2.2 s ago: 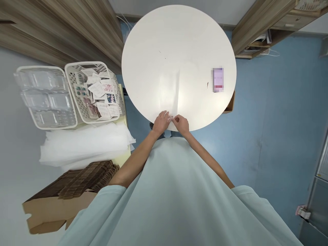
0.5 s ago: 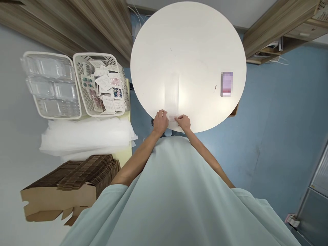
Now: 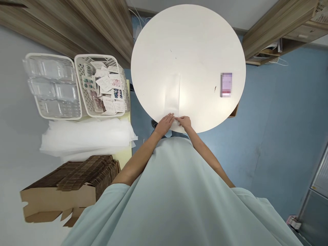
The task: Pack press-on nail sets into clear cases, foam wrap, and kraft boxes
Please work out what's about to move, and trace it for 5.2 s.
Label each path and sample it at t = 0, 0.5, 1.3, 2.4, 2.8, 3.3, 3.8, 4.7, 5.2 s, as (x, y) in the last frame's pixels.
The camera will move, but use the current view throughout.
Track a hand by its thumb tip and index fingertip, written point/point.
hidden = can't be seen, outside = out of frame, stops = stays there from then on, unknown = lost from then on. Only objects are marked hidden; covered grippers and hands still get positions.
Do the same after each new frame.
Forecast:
white foam wrap packet: (172, 99) (171, 98) (168, 96) (168, 97) (170, 106) (169, 103) (170, 104) (170, 110) (169, 112)
left hand: (169, 124)/(176, 117) (169, 123)/(175, 117) (167, 113)/(166, 113) (171, 117)/(170, 108) (170, 122)/(169, 115) (168, 111)/(166, 114) (168, 116)/(171, 109) (168, 114)/(166, 116) (165, 120)/(163, 115)
right hand: (175, 117)/(178, 121) (182, 123)/(174, 116) (175, 111)/(175, 111) (175, 115)/(170, 109) (174, 121)/(173, 115) (175, 109)/(176, 106) (173, 117)/(171, 108) (174, 112)/(174, 108) (175, 113)/(174, 110)

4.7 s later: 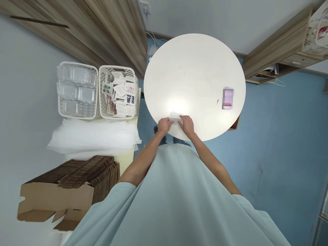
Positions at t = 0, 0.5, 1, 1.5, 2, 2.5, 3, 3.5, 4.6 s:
white foam wrap packet: (175, 118) (174, 119) (167, 121) (162, 120) stops
kraft mailer box: (55, 202) (55, 202) (55, 202) (55, 202) (55, 202) (55, 203) (46, 212) (58, 206) (148, 140)
left hand: (173, 121)/(171, 123) (170, 126)/(168, 122) (165, 126)/(164, 120) (153, 130)/(154, 125) (126, 166)/(126, 161) (93, 196)/(93, 192) (86, 196)/(93, 190) (86, 202)/(93, 191) (157, 156)/(170, 148)
right hand: (179, 120)/(179, 116) (179, 120)/(179, 117) (171, 123)/(172, 123) (168, 127)/(169, 126) (160, 138)/(160, 137) (134, 161)/(137, 157) (94, 203)/(89, 194) (112, 189)/(103, 182) (184, 143)/(183, 144)

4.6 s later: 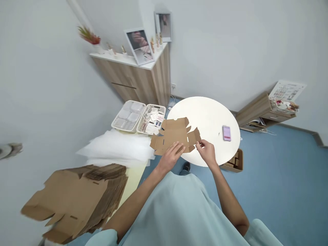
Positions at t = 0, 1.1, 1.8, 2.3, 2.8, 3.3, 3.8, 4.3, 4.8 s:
kraft mailer box: (175, 136) (202, 138) (201, 139) (202, 139) stops
left hand: (176, 154)/(186, 148) (188, 155)/(191, 148) (188, 152)/(188, 141) (187, 148)/(189, 143) (190, 147)/(189, 147) stops
right hand: (197, 142)/(196, 146) (210, 142)/(210, 139) (199, 154)/(204, 141) (200, 156)/(204, 141) (199, 157)/(203, 142) (199, 157)/(202, 142) (208, 150)/(209, 145) (209, 152)/(208, 153) (207, 151)/(207, 153)

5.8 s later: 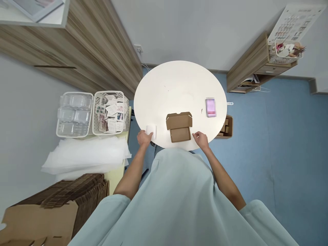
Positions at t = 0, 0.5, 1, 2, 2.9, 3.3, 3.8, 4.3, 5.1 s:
white foam wrap packet: (151, 131) (155, 132) (176, 139) (179, 135) (180, 136) (179, 128) hidden hidden hidden
left hand: (152, 133)/(145, 131) (155, 134)/(152, 137) (176, 140)/(174, 140) (176, 136)/(175, 134) (170, 125)/(163, 114) (171, 125)/(165, 114) (171, 139)/(168, 126) (170, 141)/(172, 136) (171, 141)/(171, 135)
right hand: (193, 134)/(193, 136) (191, 133)/(190, 134) (179, 141)/(180, 136) (183, 135)/(183, 132) (187, 121)/(193, 114) (188, 121)/(192, 113) (187, 138)/(190, 127) (190, 141)/(187, 137) (190, 141)/(188, 137)

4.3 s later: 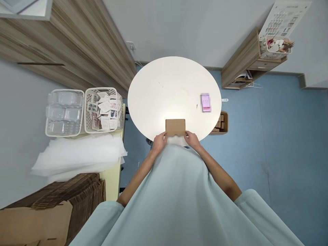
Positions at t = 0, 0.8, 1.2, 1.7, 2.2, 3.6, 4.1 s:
kraft mailer box: (175, 127) (177, 129) (177, 128) (177, 127) (176, 130) (177, 131) (177, 134)

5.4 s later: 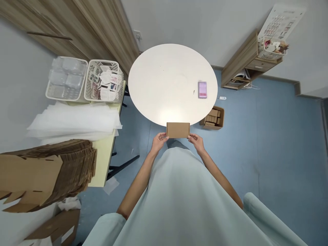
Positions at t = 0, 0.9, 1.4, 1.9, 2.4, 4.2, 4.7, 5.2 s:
kraft mailer box: (178, 130) (208, 136) (232, 130) (236, 121) (231, 114) (214, 109) stops
left hand: (170, 136)/(167, 134) (205, 139)/(198, 138) (235, 132)/(225, 133) (236, 118)/(230, 121) (228, 112)/(225, 113) (223, 112)/(223, 112) (228, 113)/(227, 114) (250, 107)/(243, 111)
right hand: (188, 136)/(189, 135) (221, 143)/(219, 141) (248, 134)/(243, 134) (249, 122)/(245, 126) (240, 116)/(238, 119) (222, 113)/(223, 113) (226, 115)/(225, 115) (247, 112)/(244, 112)

